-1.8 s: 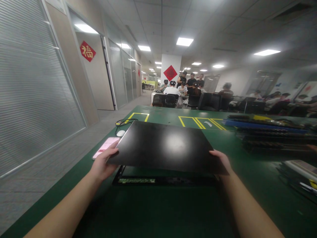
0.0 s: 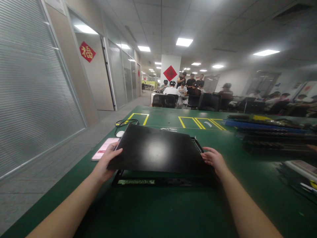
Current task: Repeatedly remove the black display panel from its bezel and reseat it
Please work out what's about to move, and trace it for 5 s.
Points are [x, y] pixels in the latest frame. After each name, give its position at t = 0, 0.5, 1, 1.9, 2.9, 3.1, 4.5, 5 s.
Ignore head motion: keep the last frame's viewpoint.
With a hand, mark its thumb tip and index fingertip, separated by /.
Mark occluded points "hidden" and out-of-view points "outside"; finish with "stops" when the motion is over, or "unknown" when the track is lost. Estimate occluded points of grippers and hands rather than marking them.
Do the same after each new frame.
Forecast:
black display panel: [158, 147] [160, 148] [162, 150] [164, 151] stops
left hand: [124, 150]/[122, 143] [128, 152]/[124, 144] [130, 153]/[126, 146] [132, 155]/[129, 147] [132, 153]/[132, 148] [131, 155]/[133, 147] [133, 157]/[132, 148] [134, 157]/[133, 149]
right hand: [204, 154]/[203, 149] [205, 154]/[203, 149] [206, 153]/[204, 150] [209, 152]/[206, 151] [208, 153]/[206, 153] [208, 153]/[206, 153] [206, 156]/[204, 155] [206, 156]/[204, 156]

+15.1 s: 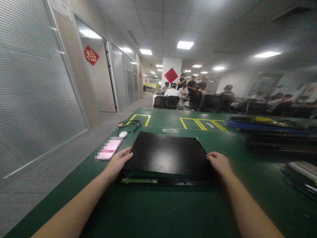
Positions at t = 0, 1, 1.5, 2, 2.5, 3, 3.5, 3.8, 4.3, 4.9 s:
left hand: [135, 154]/[135, 148] [134, 157]/[134, 154] [135, 159]/[134, 156] stops

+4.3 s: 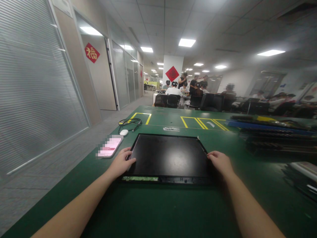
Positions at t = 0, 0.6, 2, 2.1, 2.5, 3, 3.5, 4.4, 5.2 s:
left hand: [135, 158]/[135, 155] [135, 158]/[134, 154] [134, 172]/[140, 160] [133, 174]/[140, 159] [129, 177]/[137, 158] [122, 177]/[139, 160] [124, 174]/[141, 161] [130, 159]/[134, 154] [127, 159]/[131, 160]

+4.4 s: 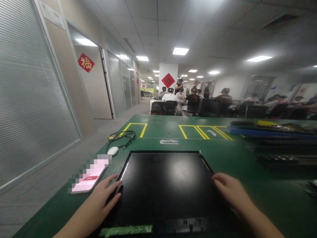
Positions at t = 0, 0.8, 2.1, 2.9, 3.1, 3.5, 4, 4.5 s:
black display panel: [166, 184] [165, 183] [165, 182] [164, 179] [164, 179] [164, 180] [164, 180] [161, 179]
left hand: [116, 193]/[123, 183] [113, 193]/[118, 193] [116, 187]/[122, 174] [122, 184]/[116, 170] [124, 183]/[120, 171] [122, 182]/[125, 175] [123, 185]/[124, 175] [123, 185]/[125, 170]

